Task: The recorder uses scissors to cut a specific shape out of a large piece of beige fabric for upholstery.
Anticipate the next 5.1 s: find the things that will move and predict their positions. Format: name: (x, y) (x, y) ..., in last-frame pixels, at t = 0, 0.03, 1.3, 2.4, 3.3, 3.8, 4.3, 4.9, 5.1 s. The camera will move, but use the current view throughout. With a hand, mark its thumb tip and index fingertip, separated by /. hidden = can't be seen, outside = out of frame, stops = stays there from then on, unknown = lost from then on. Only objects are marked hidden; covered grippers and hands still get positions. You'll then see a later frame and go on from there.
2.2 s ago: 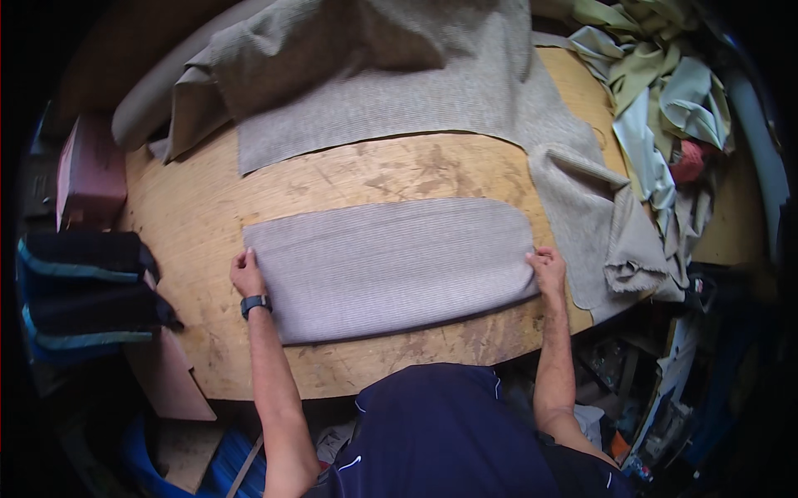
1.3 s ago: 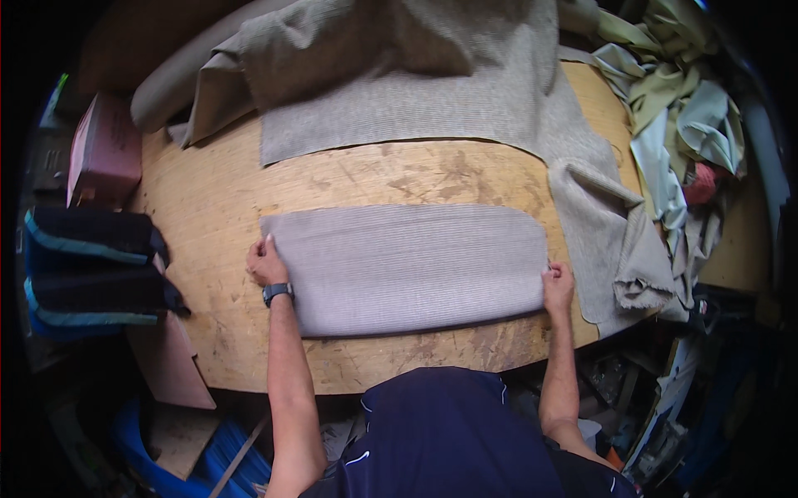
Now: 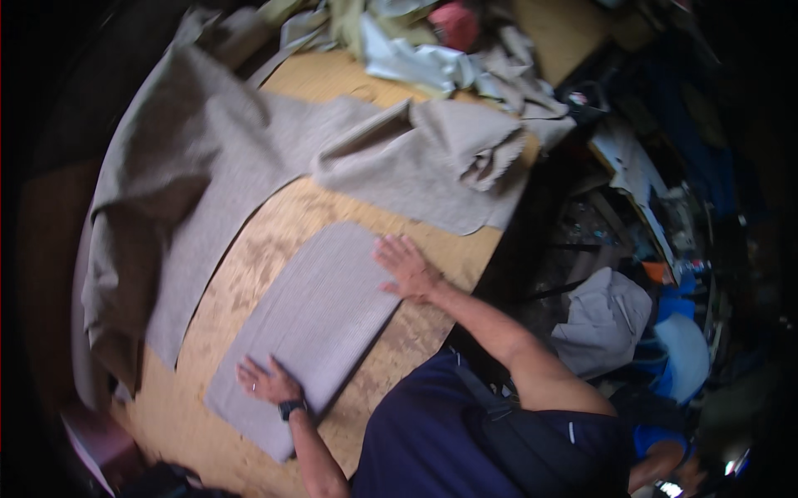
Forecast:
cut beige fabric panel with rounded corner: (312, 330) (310, 330) (332, 313) (299, 352) (341, 361) (334, 364) (366, 342) (584, 295) (602, 269)
large metal scissors: hidden hidden (470, 166) (460, 188) (453, 292) (443, 297) (421, 221) (431, 223) (431, 223)
loose beige fabric offcut: (426, 149) (426, 149) (401, 125) (391, 143) stops
left hand: (268, 359)/(243, 359) (268, 359)/(242, 359) (404, 298)/(385, 280) (411, 276)/(404, 265) (415, 310)/(417, 304) (416, 319)/(418, 313) (401, 321)/(405, 314) (557, 330)/(541, 269) (557, 320)/(531, 280)
right hand: (380, 288)/(376, 251) (380, 287)/(375, 250) (362, 105)/(360, 103) (462, 185)/(455, 173) (486, 314)/(485, 271) (475, 315)/(482, 284) (441, 243)/(444, 235) (538, 319)/(529, 298) (605, 310)/(594, 275)

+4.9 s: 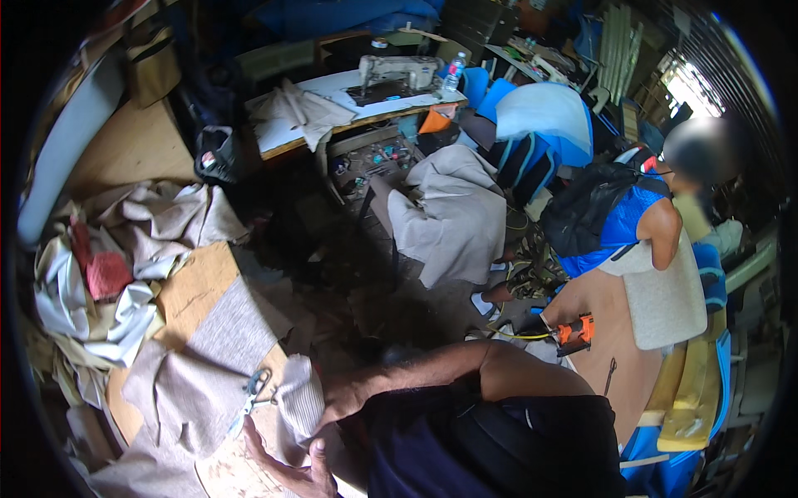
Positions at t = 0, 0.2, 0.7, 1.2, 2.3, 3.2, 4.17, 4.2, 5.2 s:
cut beige fabric panel with rounded corner: (299, 401) (281, 369) (348, 284) (345, 272) (452, 177) (418, 207) hidden hidden hidden
large metal scissors: (251, 400) (251, 400) (251, 400) (251, 400) (251, 400) (251, 400) (251, 400) (250, 400) (203, 295)
left hand: (320, 442)/(261, 430) (337, 398)/(298, 389) (298, 303)/(277, 301) (303, 282)/(286, 283) (377, 188)/(374, 192) (383, 299)/(371, 300) (357, 495)/outside (357, 494)/outside (367, 497)/outside
right hand: (316, 432)/(299, 422) (318, 394)/(290, 369) (393, 323)/(357, 292) (383, 296)/(375, 288) (497, 191)/(497, 190) (421, 208)/(420, 196) (289, 403)/(281, 399) (283, 403)/(275, 399) (202, 303)/(202, 294)

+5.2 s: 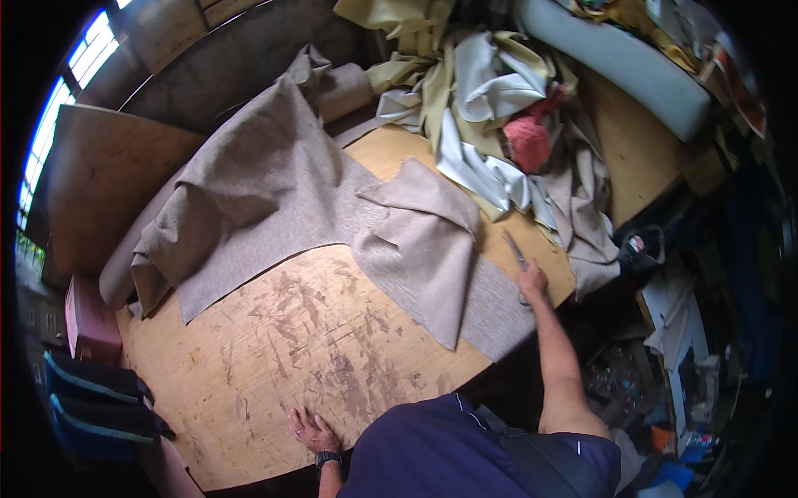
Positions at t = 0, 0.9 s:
loose beige fabric offcut: (421, 243) (427, 82)
right hand: (518, 266)/(525, 263) (491, 101)/(482, 99)

